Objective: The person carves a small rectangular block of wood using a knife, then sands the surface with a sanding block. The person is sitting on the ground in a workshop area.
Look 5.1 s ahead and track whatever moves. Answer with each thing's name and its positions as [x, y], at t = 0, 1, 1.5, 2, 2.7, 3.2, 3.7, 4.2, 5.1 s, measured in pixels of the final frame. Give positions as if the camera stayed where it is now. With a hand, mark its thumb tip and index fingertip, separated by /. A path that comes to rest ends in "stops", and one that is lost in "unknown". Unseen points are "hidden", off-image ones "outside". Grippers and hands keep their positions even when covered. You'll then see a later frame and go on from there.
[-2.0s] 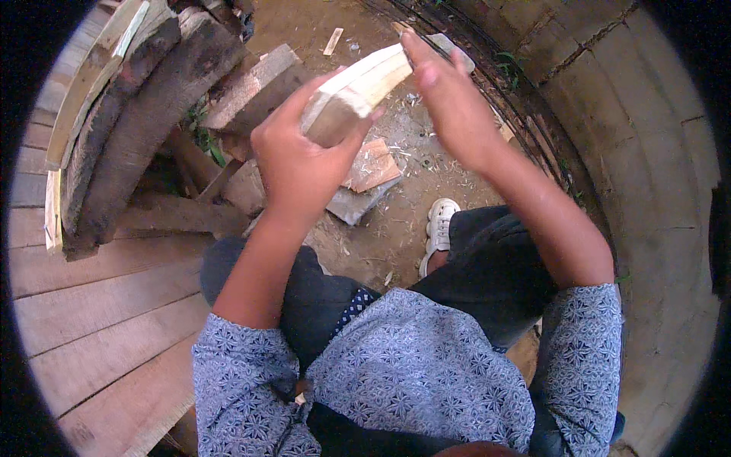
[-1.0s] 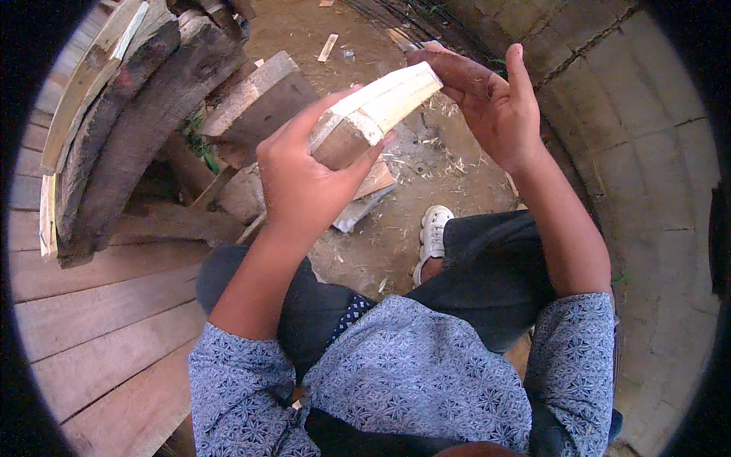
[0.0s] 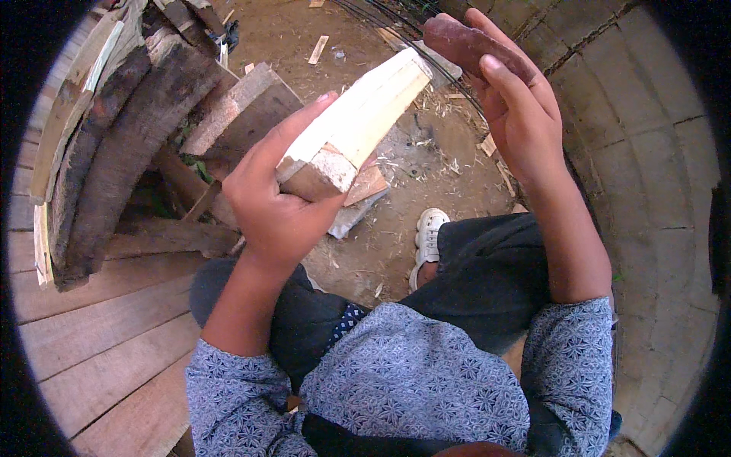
small pale wooden box: [349, 126] [358, 128] [358, 125] [361, 128] [325, 108] [327, 112] [325, 113] [357, 150] [365, 170]
reddish-brown sandpaper with pale blue backing: [475, 50] hidden hidden hidden [362, 128] [356, 121] [355, 112] [377, 90] [381, 112]
left hand: [353, 156]/[321, 102] [360, 144]/[340, 102] [359, 140]/[342, 97] [364, 141]/[344, 99] [352, 124]/[324, 102] [354, 127]/[338, 112] [353, 129]/[337, 111] [346, 120]/[340, 109] [361, 165]/[353, 123]
right hand: [489, 53]/[466, 18] [369, 104]/[385, 49] [372, 111]/[386, 52] [365, 147]/[381, 70] [357, 130]/[382, 57] [342, 142]/[367, 72] [348, 141]/[368, 72] [395, 103]/[382, 97] [383, 121]/[379, 70]

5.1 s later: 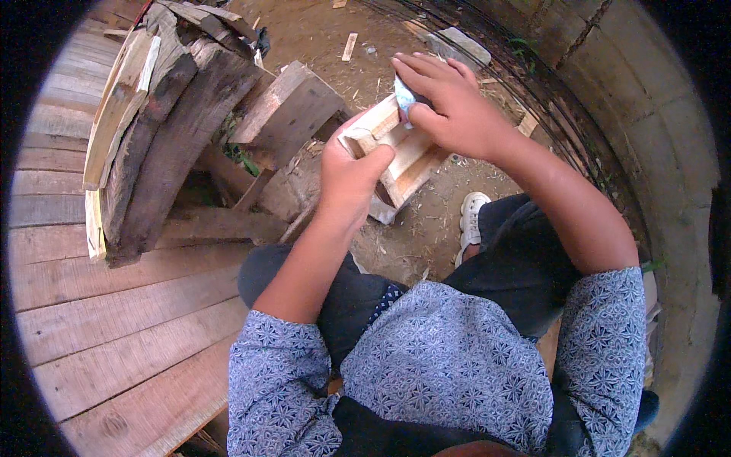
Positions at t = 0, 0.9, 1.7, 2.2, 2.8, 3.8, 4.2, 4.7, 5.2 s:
small pale wooden box: [397, 152] [376, 119] [376, 110] [364, 106] [356, 109] [363, 110] [357, 109] [360, 108] [364, 108]
reddish-brown sandpaper with pale blue backing: [405, 98] [407, 73] hidden hidden [372, 100] [371, 112] [380, 88] [366, 108] [367, 113]
left hand: [393, 148]/[383, 111] [390, 128]/[370, 95] [384, 122]/[363, 93] [375, 118]/[355, 88] [376, 118]/[353, 86] [378, 119]/[357, 91] [383, 123]/[357, 92] [374, 121]/[355, 92] [377, 121]/[358, 92]
right hand: [408, 106]/[398, 61] [375, 110]/[371, 82] [373, 110]/[388, 60] [369, 128]/[382, 59] [355, 129]/[370, 62] [379, 129]/[365, 82] [369, 119]/[365, 77] [378, 126]/[379, 83] [372, 126]/[368, 78]

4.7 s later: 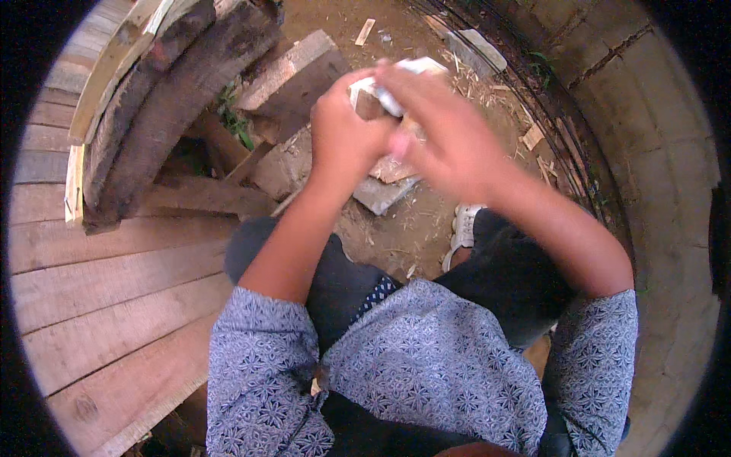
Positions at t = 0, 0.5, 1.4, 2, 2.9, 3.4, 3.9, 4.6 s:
small pale wooden box: [383, 91] [386, 92] [396, 103] [393, 89] [388, 75] [385, 120] [402, 143] [400, 169]
reddish-brown sandpaper with pale blue backing: [392, 91] [394, 97] [424, 80] [405, 97] [386, 100] [404, 77] [415, 65] [394, 105]
left hand: [396, 107]/[380, 74] [398, 108]/[382, 74] [407, 119]/[393, 78] [411, 116]/[371, 63] [390, 100]/[360, 48] [386, 105]/[370, 76] [378, 90]/[400, 88] [378, 130]/[396, 123]
right hand: [404, 112]/[408, 69] [402, 111]/[398, 61] [403, 129]/[411, 73] [405, 106]/[405, 61] [389, 113]/[385, 53] [401, 117]/[409, 54] [414, 106]/[419, 56] [395, 151]/[390, 117]

